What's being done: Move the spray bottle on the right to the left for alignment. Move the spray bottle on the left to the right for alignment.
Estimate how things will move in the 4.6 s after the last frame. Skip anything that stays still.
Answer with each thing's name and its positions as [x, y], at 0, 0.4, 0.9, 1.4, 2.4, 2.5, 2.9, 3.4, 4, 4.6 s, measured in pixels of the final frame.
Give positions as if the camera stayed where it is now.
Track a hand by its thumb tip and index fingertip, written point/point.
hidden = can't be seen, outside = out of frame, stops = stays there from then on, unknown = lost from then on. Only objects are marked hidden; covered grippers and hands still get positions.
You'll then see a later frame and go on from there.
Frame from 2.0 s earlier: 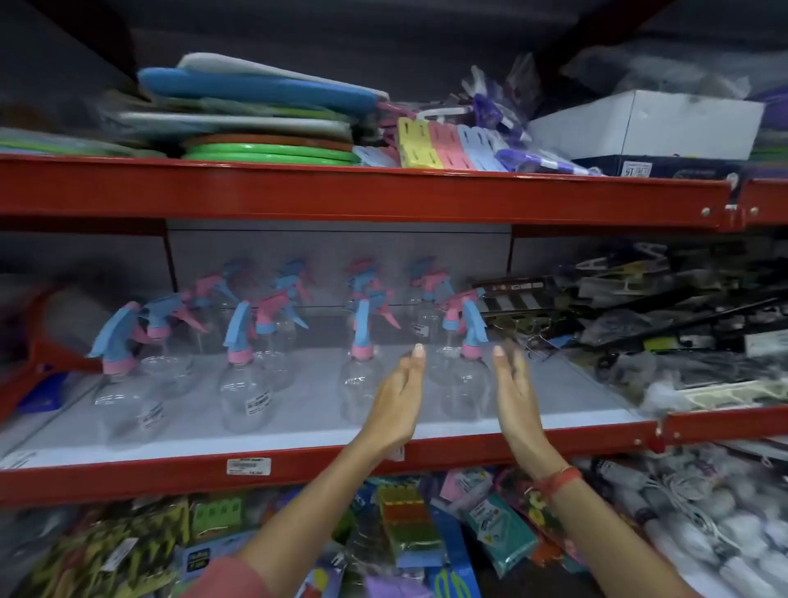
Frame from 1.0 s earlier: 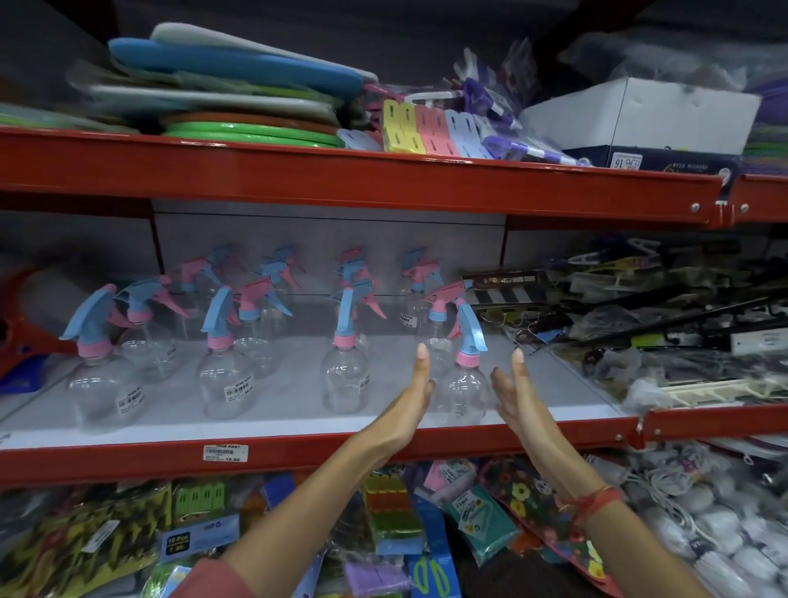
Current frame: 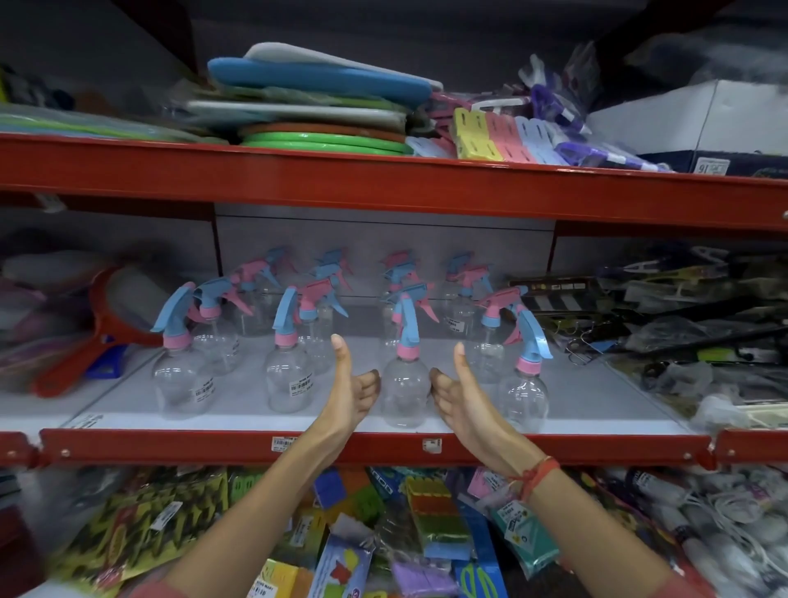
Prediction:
clear spray bottle with blue head and pink collar: [287, 356] [287, 356] [287, 356] [287, 356] [276, 375] stops
clear spray bottle with blue head and pink collar: [180, 358] [180, 358] [180, 358] [180, 358] [180, 358] [180, 358] [180, 358] [178, 362] [173, 371] [171, 373]
left hand: [337, 342]/[375, 373] [335, 350]/[376, 384] [326, 359]/[366, 378] [210, 340]/[239, 340] [198, 366]/[253, 376] [191, 371]/[247, 377] [58, 376]/[116, 350] [68, 340]/[140, 357] [59, 354]/[142, 375] [46, 362]/[128, 381]
right hand: [455, 348]/[432, 369] [461, 357]/[434, 379] [464, 369]/[441, 367] [320, 337]/[331, 341] [301, 365]/[308, 370] [306, 369]/[308, 362] [203, 365]/[221, 358] [177, 337]/[195, 361] [187, 355]/[187, 378] [193, 337]/[207, 357]

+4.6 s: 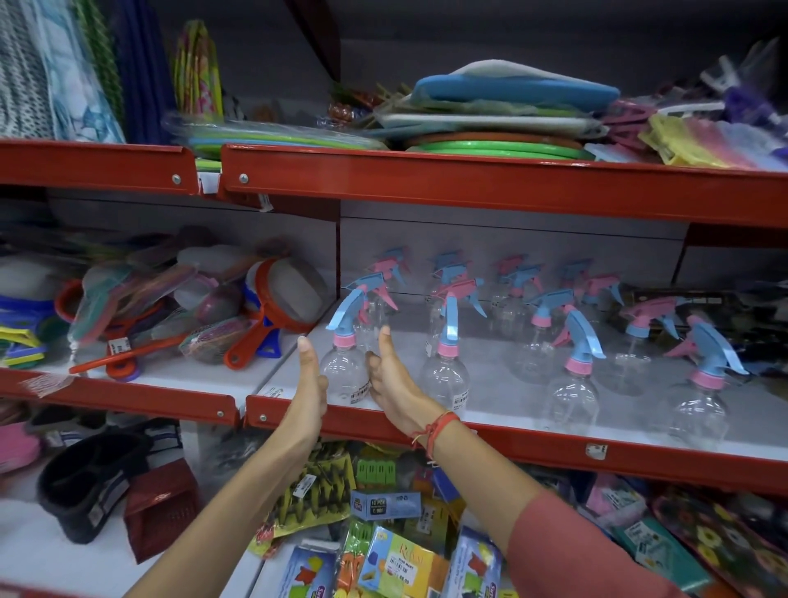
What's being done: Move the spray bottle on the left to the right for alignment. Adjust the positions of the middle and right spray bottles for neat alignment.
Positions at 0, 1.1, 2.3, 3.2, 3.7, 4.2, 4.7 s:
left hand: [304, 338]/[319, 361] [291, 335]/[331, 335] [412, 337]/[422, 364] [482, 369]/[513, 389] [569, 369]/[542, 401] [565, 336]/[578, 389] [527, 345]/[534, 381]
right hand: [382, 326]/[373, 345] [425, 367]/[399, 370] [510, 344]/[478, 370] [620, 396]/[588, 403] [616, 349]/[570, 370] [651, 357]/[588, 385] [657, 365]/[595, 394]

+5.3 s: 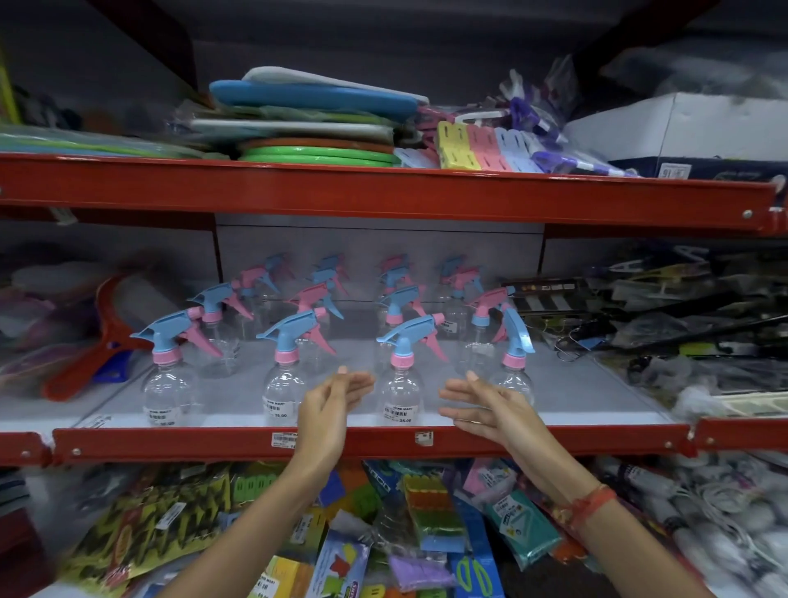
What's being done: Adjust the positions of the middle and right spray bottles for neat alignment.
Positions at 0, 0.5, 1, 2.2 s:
left hand: [342, 367]/[371, 376] [478, 381]/[491, 404] [470, 352]/[479, 370] [469, 347]/[469, 377]
right hand: [467, 374]/[444, 387] [577, 346]/[531, 367] [574, 355]/[528, 381] [567, 308]/[551, 300]

